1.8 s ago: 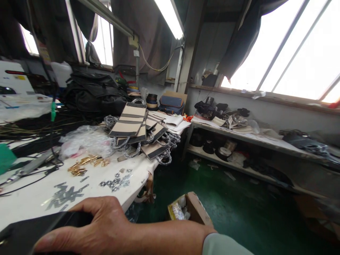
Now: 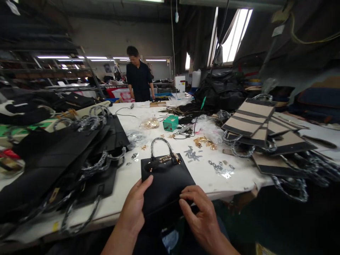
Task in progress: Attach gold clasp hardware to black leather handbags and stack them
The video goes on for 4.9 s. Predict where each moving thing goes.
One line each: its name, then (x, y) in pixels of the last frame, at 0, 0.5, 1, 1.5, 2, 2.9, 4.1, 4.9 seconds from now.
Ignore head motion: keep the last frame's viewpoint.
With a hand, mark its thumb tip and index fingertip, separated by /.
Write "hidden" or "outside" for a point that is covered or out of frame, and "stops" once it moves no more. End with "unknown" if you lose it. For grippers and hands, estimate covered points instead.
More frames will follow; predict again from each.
black leather handbag with gold strap fittings: (166, 186) (162, 182) (161, 194) (166, 187) (165, 180) (163, 172) (159, 185) (159, 185)
small gold clasp piece: hidden hidden hidden hidden (198, 141) (172, 135) (164, 170) (163, 172)
left hand: (156, 178)/(155, 170) (149, 176)/(150, 167) (145, 182)/(152, 176) (156, 174)/(158, 172) (156, 165)/(155, 164) (164, 177)/(166, 173) (164, 173)/(165, 169) (164, 176)/(163, 170)
right hand: (184, 202)/(181, 201) (182, 203)/(178, 199) (187, 187)/(190, 171) (200, 166)/(200, 163) (196, 144)/(196, 140) (173, 137)/(171, 134) (166, 168)/(165, 170) (164, 171)/(163, 174)

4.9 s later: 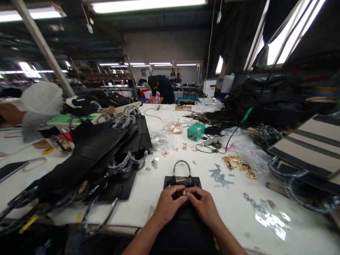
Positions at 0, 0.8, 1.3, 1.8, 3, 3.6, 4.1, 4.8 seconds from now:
black leather handbag with gold strap fittings: (183, 223) (183, 223) (183, 223) (183, 223) (183, 223) (185, 211) (184, 210) (178, 213)
small gold clasp piece: (184, 192) (184, 196) (184, 198) (186, 198) (185, 190) (190, 186) (192, 181) (179, 178)
left hand: (185, 197)/(185, 188) (187, 201)/(184, 193) (186, 201)/(185, 195) (185, 198)/(185, 194) (184, 192)/(185, 188) (175, 187)/(169, 174) (173, 170)/(171, 169) (163, 175)/(180, 182)

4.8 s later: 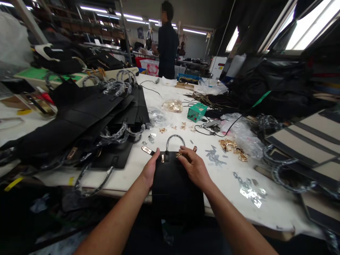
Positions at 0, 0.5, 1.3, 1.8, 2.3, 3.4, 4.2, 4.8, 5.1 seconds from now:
right hand: (181, 157)/(179, 153) (183, 158)/(179, 156) (185, 154)/(182, 153) (184, 158)/(179, 156) (180, 160)/(178, 160) (186, 160)/(184, 158) (183, 162)/(179, 161) (183, 163)/(180, 161) (182, 163)/(182, 164)

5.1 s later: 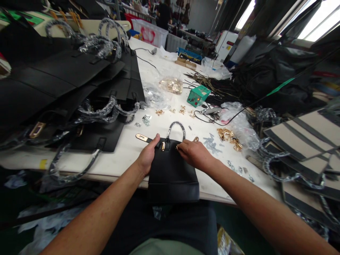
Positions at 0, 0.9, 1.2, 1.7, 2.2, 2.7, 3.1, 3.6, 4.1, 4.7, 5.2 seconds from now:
black leather handbag with gold strap fittings: (173, 171) (172, 172) (172, 172) (171, 173) (171, 174) (170, 175) (171, 177) (170, 175) (170, 176) (174, 178) (175, 177)
left hand: (161, 137)/(175, 144) (162, 138)/(174, 144) (162, 139)/(173, 143) (162, 139)/(172, 142) (162, 139)/(171, 143) (161, 139)/(171, 143) (163, 139)/(172, 145) (161, 139)/(172, 147) (161, 139)/(172, 147) (174, 150)/(173, 148) (174, 153)/(174, 150)

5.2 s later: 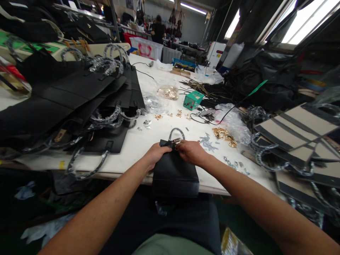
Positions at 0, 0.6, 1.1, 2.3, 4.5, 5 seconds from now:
black leather handbag with gold strap fittings: (175, 171) (175, 172) (174, 171) (203, 184) hidden hidden
small gold clasp piece: (178, 147) (177, 148) (177, 149) (231, 154) hidden hidden
flat black bag panel with beige lining and wrapped handles: (66, 92) (66, 92) (66, 92) (66, 92) (42, 91) (36, 92)
left hand: (173, 150)/(173, 147) (172, 150)/(173, 148) (171, 148)/(171, 148) (206, 158)/(197, 153) (96, 104)/(75, 92) (86, 101)/(86, 98)
right hand: (182, 152)/(176, 150) (181, 152)/(177, 153) (179, 151)/(176, 148) (178, 218)/(208, 180) unknown

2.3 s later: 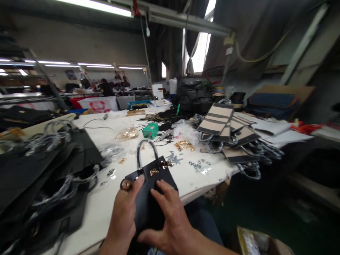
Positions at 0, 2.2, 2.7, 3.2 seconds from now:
flat black bag panel with beige lining and wrapped handles: (27, 170) outside outside outside
left hand: (142, 178)/(143, 178) (41, 188)/(10, 190) (27, 192)/(26, 189) (27, 207)/(38, 185)

